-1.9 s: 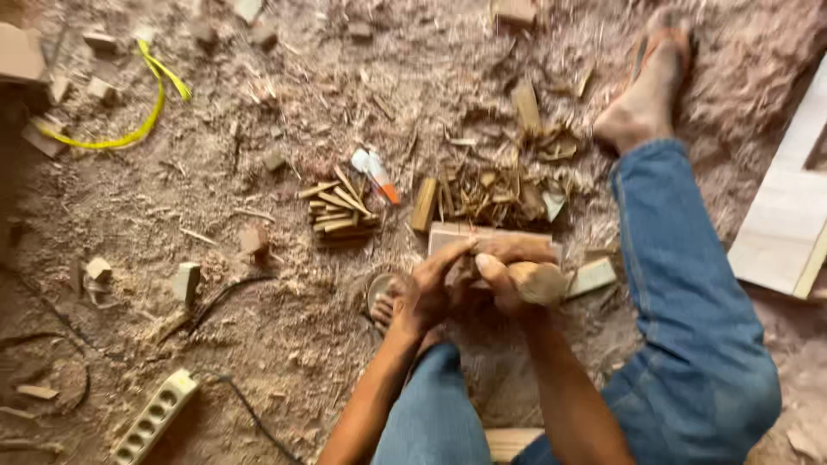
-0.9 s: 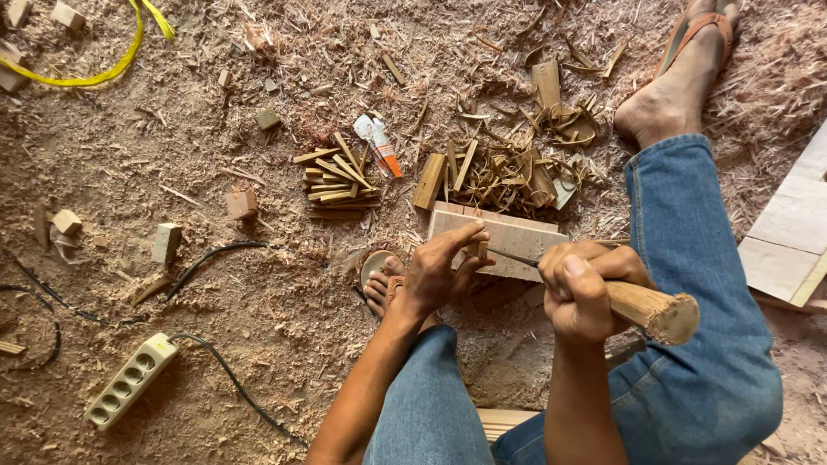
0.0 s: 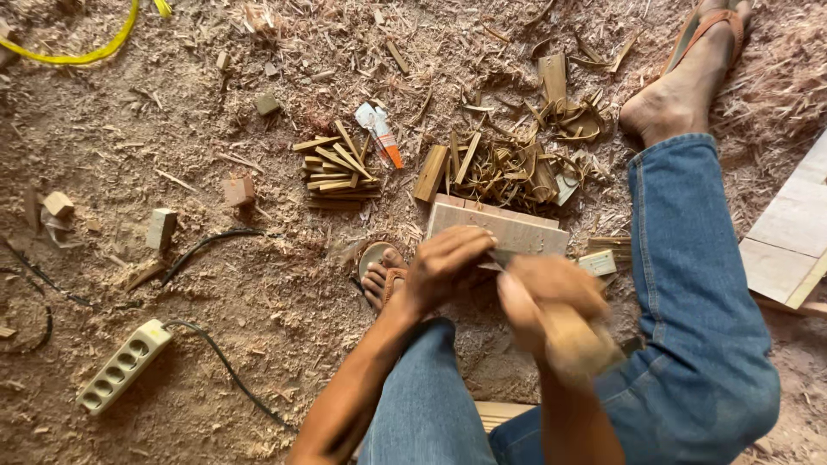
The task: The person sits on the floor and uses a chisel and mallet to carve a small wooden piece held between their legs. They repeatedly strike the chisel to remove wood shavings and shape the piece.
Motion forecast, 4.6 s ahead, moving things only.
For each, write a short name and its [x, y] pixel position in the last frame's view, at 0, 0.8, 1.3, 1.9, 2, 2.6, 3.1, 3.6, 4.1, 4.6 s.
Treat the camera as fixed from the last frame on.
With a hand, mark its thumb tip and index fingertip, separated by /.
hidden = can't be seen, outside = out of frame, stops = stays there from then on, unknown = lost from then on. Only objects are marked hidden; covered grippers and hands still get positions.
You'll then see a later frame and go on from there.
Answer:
wooden-handled carving blade: [549, 310] [533, 246] [563, 265] [547, 267] [548, 263] [582, 261] [604, 271] [601, 289] [553, 315] [549, 325]
small bamboo stick: [488, 265] [472, 241] [457, 172] [454, 203] [449, 208] [469, 242] [458, 240] [462, 244] [477, 247] [475, 252]
small bamboo stick: hidden hidden [464, 181] [474, 142] stops
left hand: [494, 275]/[492, 247] [475, 245]/[480, 213] [455, 165]/[454, 139] [438, 175]/[441, 152] [434, 184]/[440, 164] [475, 251]/[471, 223] [451, 240]/[444, 218] [457, 256]/[446, 242] [468, 269]/[469, 264] [478, 261]/[478, 262]
right hand: [523, 274]/[532, 296] [512, 229]/[522, 242] [553, 243]/[561, 258] [525, 242]/[535, 256] [527, 240]/[538, 255] [572, 236]/[582, 250] [595, 239]/[604, 259] [587, 266]/[588, 285] [529, 303]/[537, 317] [532, 277]/[536, 295]

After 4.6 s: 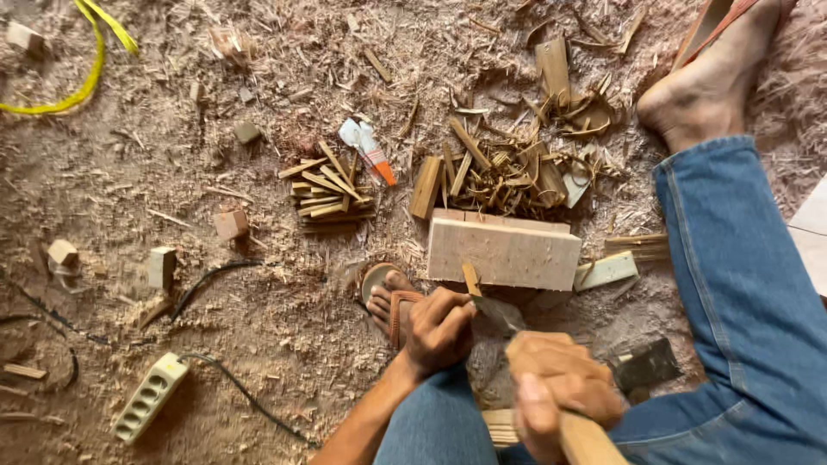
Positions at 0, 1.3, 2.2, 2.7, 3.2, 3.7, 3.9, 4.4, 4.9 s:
wooden-handled carving blade: [549, 385] [539, 302] [542, 373] [537, 255] [530, 290] [524, 357] [540, 380] [520, 358] [513, 300]
small bamboo stick: [472, 280] [462, 288] [466, 272] [468, 229] [471, 303] [468, 277] [464, 284] stops
left hand: [475, 290]/[474, 293] [473, 293]/[463, 296] [471, 305]/[474, 296] [481, 311]/[478, 309] [484, 305]/[482, 297] [472, 310]/[472, 300] [470, 300]/[471, 297] stops
right hand: [528, 327]/[535, 344] [539, 255]/[543, 275] [525, 355]/[528, 373] [535, 282]/[540, 288] [533, 255]/[533, 269] [507, 339]/[515, 359] [495, 288]/[502, 304] [500, 322]/[504, 337] [489, 290]/[498, 297]

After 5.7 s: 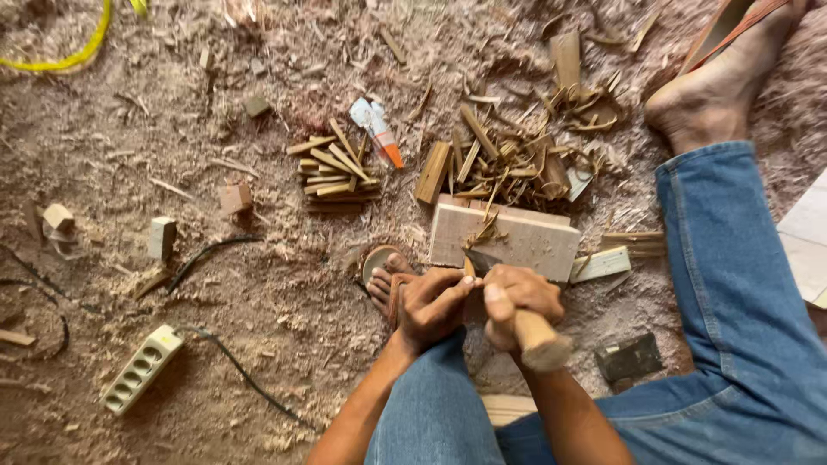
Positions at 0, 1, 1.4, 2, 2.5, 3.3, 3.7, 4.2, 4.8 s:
wooden-handled carving blade: [517, 307] [524, 341] [506, 331] [516, 317] [512, 315] [590, 298] [554, 334] [581, 351] [556, 309]
small bamboo stick: [469, 270] [489, 252] [488, 274] [359, 222] [374, 194] stops
small bamboo stick: [479, 132] [479, 132] [479, 132] [479, 132] [477, 147] [472, 274] [486, 261] [493, 256] [501, 256]
left hand: [470, 291]/[470, 283] [469, 298]/[471, 288] [470, 301]/[466, 297] [347, 220]/[338, 209] [462, 143]/[470, 145] [467, 278]/[462, 265] [470, 290]/[475, 283] [492, 290]/[488, 293] [498, 280]/[493, 280]
right hand: [499, 305]/[503, 304] [488, 318]/[498, 332] [479, 319]/[493, 331] [493, 290]/[503, 307] [489, 284]/[499, 300] [568, 271]/[573, 283] [534, 318]/[536, 332] [549, 337]/[553, 352] [565, 277]/[566, 295]

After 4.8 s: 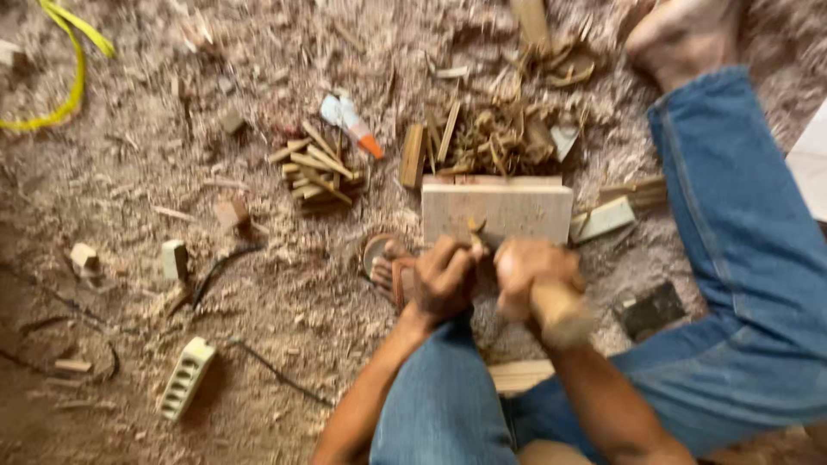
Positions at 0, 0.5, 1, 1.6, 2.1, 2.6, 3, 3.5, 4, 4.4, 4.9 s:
wooden-handled carving blade: [536, 287] [527, 287] [517, 261] [551, 337] [542, 312] [549, 281] [551, 240] [524, 325] [542, 347] [534, 271] [542, 294]
small bamboo stick: [476, 240] [476, 251] [475, 250] [465, 251] [466, 274] [473, 267] [472, 258] [469, 265] [464, 260] stops
left hand: [480, 263]/[475, 264] [480, 270]/[470, 271] [473, 279]/[474, 275] [470, 275]/[474, 268] [473, 275]/[472, 271] [474, 276]/[472, 274] [485, 279]/[464, 285] [478, 284]/[467, 287] [474, 280]/[467, 279] [472, 278]/[466, 274] [476, 279]/[471, 271]
right hand: [541, 254]/[545, 271] [504, 281]/[506, 290] [514, 243]/[519, 260] [526, 320]/[534, 332] [525, 283]/[533, 294] [531, 265]/[536, 290] [533, 223]/[536, 246] [488, 287]/[495, 304] [514, 305]/[527, 320] [509, 266]/[520, 276] [524, 286]/[531, 298]

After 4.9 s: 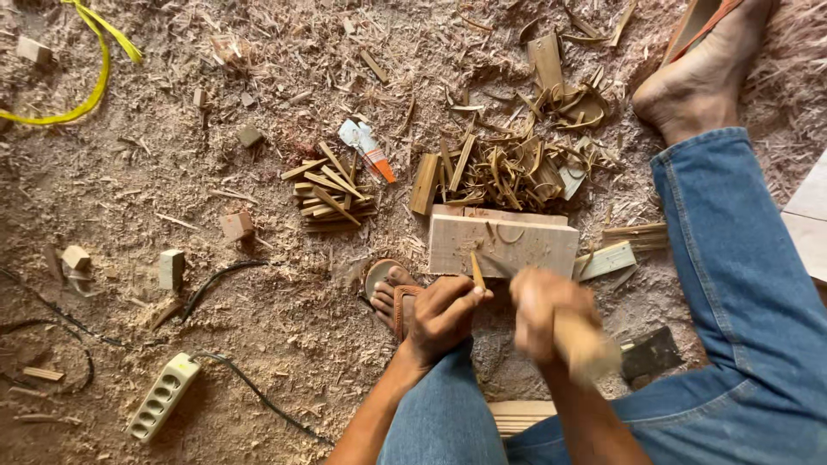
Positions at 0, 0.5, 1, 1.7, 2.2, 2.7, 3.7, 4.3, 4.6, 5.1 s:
wooden-handled carving blade: [549, 313] [545, 374] [517, 319] [524, 308] [501, 331] [503, 332] [575, 287] [557, 344] [554, 362] [535, 321]
small bamboo stick: [477, 271] [473, 267] [472, 279] [450, 282] hidden hidden [329, 184] stops
small bamboo stick: [461, 163] [461, 163] [461, 163] [461, 163] [461, 163] [470, 194] [458, 272] [479, 272] [482, 272] [484, 292]
left hand: [483, 294]/[479, 286] [479, 296]/[475, 291] [478, 294]/[474, 289] [453, 276]/[459, 267] [440, 222]/[440, 214] [466, 204]/[467, 203] [452, 274]/[440, 253] [479, 292]/[473, 285] [476, 298]/[477, 291] [481, 302]/[482, 301]
right hand: [532, 304]/[538, 315] [518, 328]/[526, 345] [501, 306]/[508, 320] [488, 287]/[494, 295] [480, 307]/[489, 315] [479, 308]/[489, 321] [559, 249]/[563, 268] [540, 324]/[546, 343] [538, 351]/[546, 367] [501, 287]/[506, 299]

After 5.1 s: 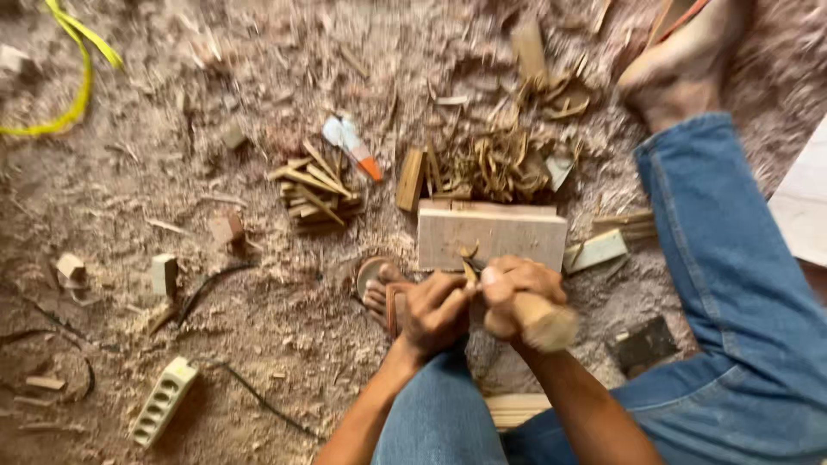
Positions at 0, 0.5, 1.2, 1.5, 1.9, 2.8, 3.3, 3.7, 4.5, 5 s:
wooden-handled carving blade: [521, 301] [542, 255] [533, 272] [511, 288] [512, 299] [529, 236] [534, 348] [501, 294] [529, 272] [497, 292]
small bamboo stick: [469, 274] [469, 263] [468, 262] [463, 249] [467, 264] [465, 263] [464, 246] [466, 254] [459, 257] [463, 262]
right hand: [486, 268]/[492, 280] [506, 233]/[513, 243] [503, 269]/[510, 285] [492, 280]/[497, 294] [487, 285]/[491, 286] [506, 225]/[506, 247] [503, 309]/[506, 322] [484, 276]/[492, 292] [508, 262]/[517, 270] [479, 263]/[484, 276]

